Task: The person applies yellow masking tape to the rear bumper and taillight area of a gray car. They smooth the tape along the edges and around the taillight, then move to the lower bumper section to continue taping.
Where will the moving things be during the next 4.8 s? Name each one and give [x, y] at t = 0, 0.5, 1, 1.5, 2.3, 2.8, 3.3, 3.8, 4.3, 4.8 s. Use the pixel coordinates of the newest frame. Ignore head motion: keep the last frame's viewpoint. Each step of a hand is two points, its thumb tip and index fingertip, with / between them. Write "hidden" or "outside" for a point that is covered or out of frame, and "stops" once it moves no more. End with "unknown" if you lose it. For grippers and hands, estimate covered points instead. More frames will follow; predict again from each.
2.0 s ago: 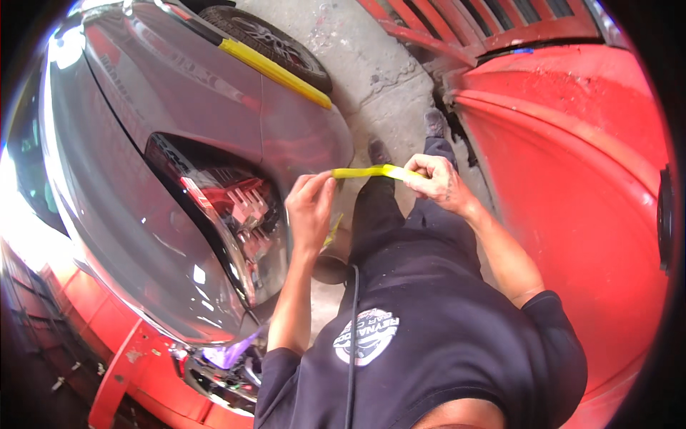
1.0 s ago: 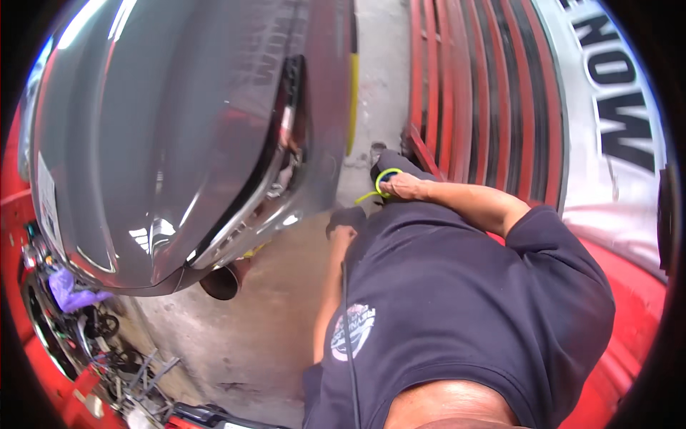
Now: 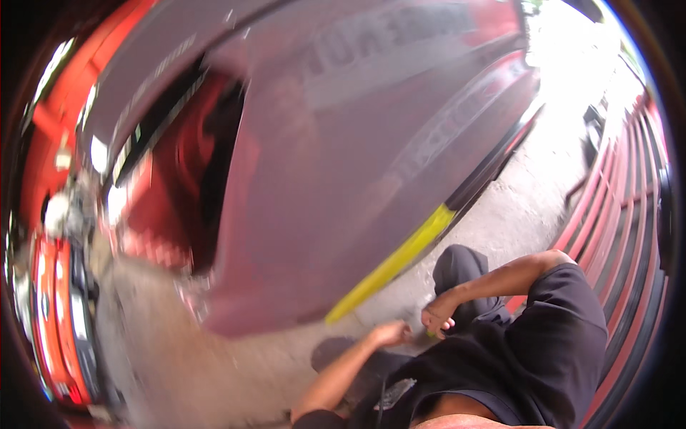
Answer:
roll of yellow masking tape: [433, 328] [412, 329] [427, 332] [426, 326] [376, 326] [333, 312] [329, 309] [326, 309] [326, 309] [337, 291]
left hand: [408, 338]/[408, 333] [357, 339]/[359, 326] [372, 335]/[374, 320] [378, 322]/[380, 315] [264, 290]/[260, 293] [199, 251]/[193, 252] [202, 248]/[196, 255] [205, 253]/[200, 262] [203, 252]/[197, 258] [379, 302]/[343, 290]
right hand: [432, 334]/[442, 331] [430, 339]/[419, 329] [455, 349]/[439, 337] [455, 339]/[441, 329] [404, 316]/[381, 305] [348, 308]/[309, 305] [338, 300]/[304, 294] [337, 294]/[304, 289] [335, 292]/[303, 287] [330, 294]/[305, 280]

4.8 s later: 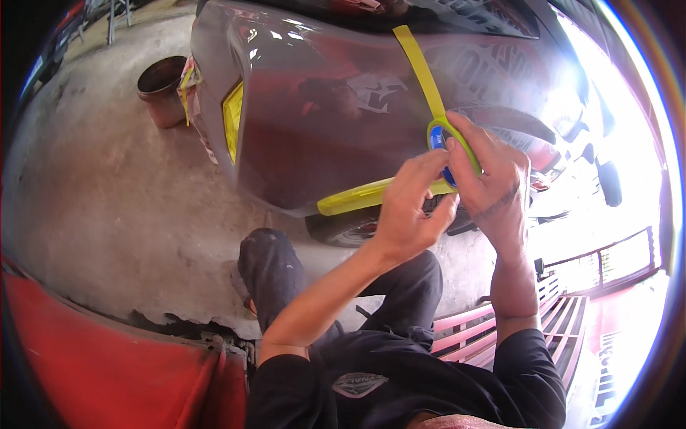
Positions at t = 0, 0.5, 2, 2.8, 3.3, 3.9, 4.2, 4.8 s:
roll of yellow masking tape: [450, 150] [449, 152] [458, 156] [466, 160] [475, 197] [468, 191] stops
left hand: [448, 193]/[450, 154] [465, 195]/[466, 180] [472, 204]/[472, 187] [407, 144]/[427, 116] [405, 59]/[414, 41] [392, 71]/[417, 55] [401, 83]/[416, 61] [404, 91]/[419, 67]
right hand: [456, 144]/[455, 117] [470, 92]/[441, 56] [458, 73]/[420, 42] [483, 188]/[482, 141] [482, 184]/[473, 150] [471, 168]/[462, 138] stops

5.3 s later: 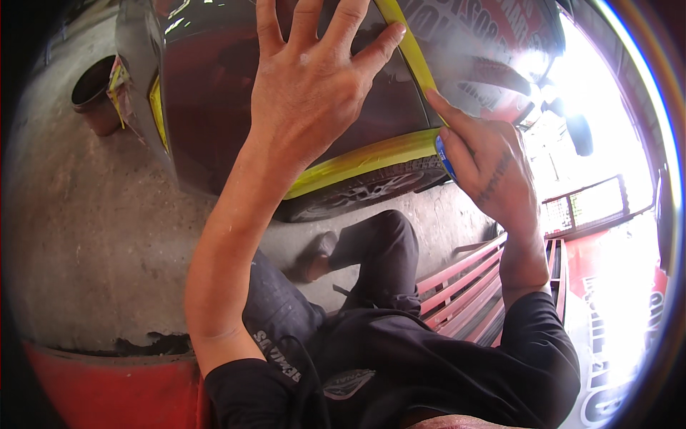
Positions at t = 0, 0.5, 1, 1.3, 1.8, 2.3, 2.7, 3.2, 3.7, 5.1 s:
left hand: [370, 59]/[389, 30] [381, 66]/[394, 42] [387, 65]/[398, 43] [385, 68]/[400, 45] [388, 72]/[400, 51] [376, 87]/[402, 61] [380, 72]/[402, 51] [378, 81]/[408, 62] stops

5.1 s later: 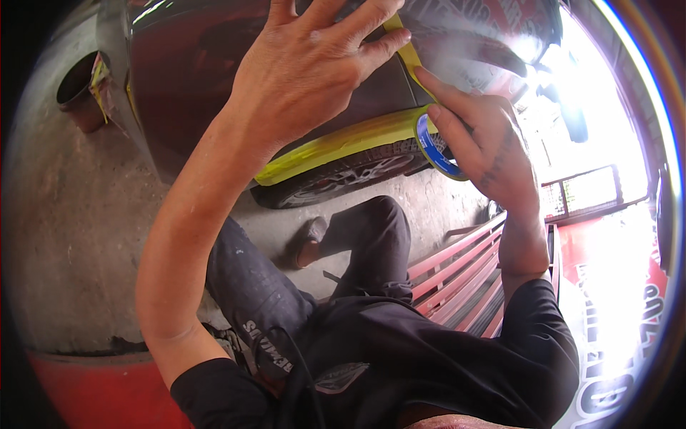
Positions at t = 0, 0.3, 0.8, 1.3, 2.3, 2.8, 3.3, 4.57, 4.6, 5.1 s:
roll of yellow masking tape: [441, 144] [436, 139] [438, 139] [436, 141] [438, 151] [441, 151] [438, 157] stops
left hand: [364, 55]/[389, 35] [366, 60]/[394, 36] [341, 73]/[401, 57] [361, 73]/[396, 50] [353, 94]/[404, 75] [375, 89]/[399, 62] [380, 90]/[400, 65] [381, 114]/[404, 91] [381, 115]/[403, 91] [371, 118]/[417, 96]
right hand: [440, 109]/[423, 71] [437, 109]/[418, 75] [441, 110]/[417, 73] [438, 110]/[416, 69] [439, 120]/[421, 90] [448, 133]/[433, 97] [437, 129]/[420, 103] [442, 144]/[433, 121] stops

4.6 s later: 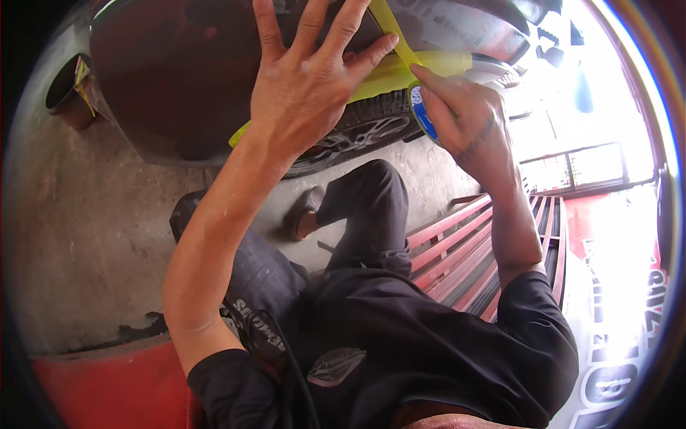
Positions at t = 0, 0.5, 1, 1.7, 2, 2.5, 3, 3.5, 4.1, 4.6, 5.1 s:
roll of yellow masking tape: [427, 113] [425, 108] [424, 107] [436, 103] [447, 119] [440, 114] [436, 111] [436, 109] [437, 112] [423, 107] [407, 181]
left hand: [358, 67]/[382, 41] [348, 72]/[397, 45] [382, 34]/[344, 50] [384, 50]/[360, 55] [378, 52]/[363, 58] [353, 41]/[337, 56] [364, 97]/[385, 52] [376, 95]/[393, 53] [371, 102]/[387, 60] [397, 51]/[376, 57] [406, 57]/[387, 63]
right hand: [430, 96]/[418, 71] [430, 93]/[417, 68] [424, 88]/[416, 67] [431, 108]/[428, 81] [440, 122]/[438, 97] [434, 106]/[431, 87] [430, 107]/[427, 84] [431, 106]/[429, 81] [433, 108]/[430, 84] [426, 111]/[422, 86] [408, 156]/[396, 144]

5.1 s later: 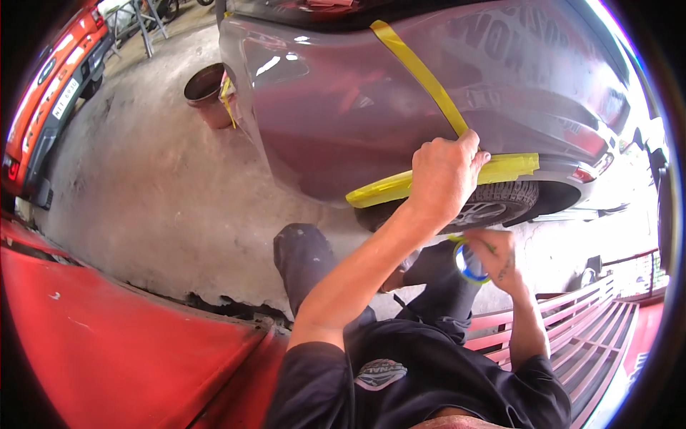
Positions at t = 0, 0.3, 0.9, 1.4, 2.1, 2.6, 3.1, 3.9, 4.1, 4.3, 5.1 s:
roll of yellow masking tape: [472, 261] [510, 192] [460, 150] [482, 118] [489, 90] [379, 95] [336, 23] [344, 19] [339, 18] [339, 20] [349, 32]
left hand: [483, 155]/[467, 159] [430, 134]/[435, 124] [421, 150]/[422, 145] [429, 167]/[427, 157] [444, 157]/[439, 145] [289, 78]/[283, 72] [209, 22]/[212, 20] [227, 13]/[229, 10] [223, 13]/[226, 11] [210, 13]/[217, 14] [230, 13]/[225, 14]
right hand: [477, 239]/[471, 228] [507, 209]/[505, 172] [472, 173]/[459, 142] [492, 157]/[484, 138] [511, 135]/[501, 105] [433, 133]/[400, 91] [341, 41]/[282, 40] [310, 74]/[260, 65] [311, 70]/[267, 58] [311, 70]/[273, 56] [325, 81]/[290, 66]

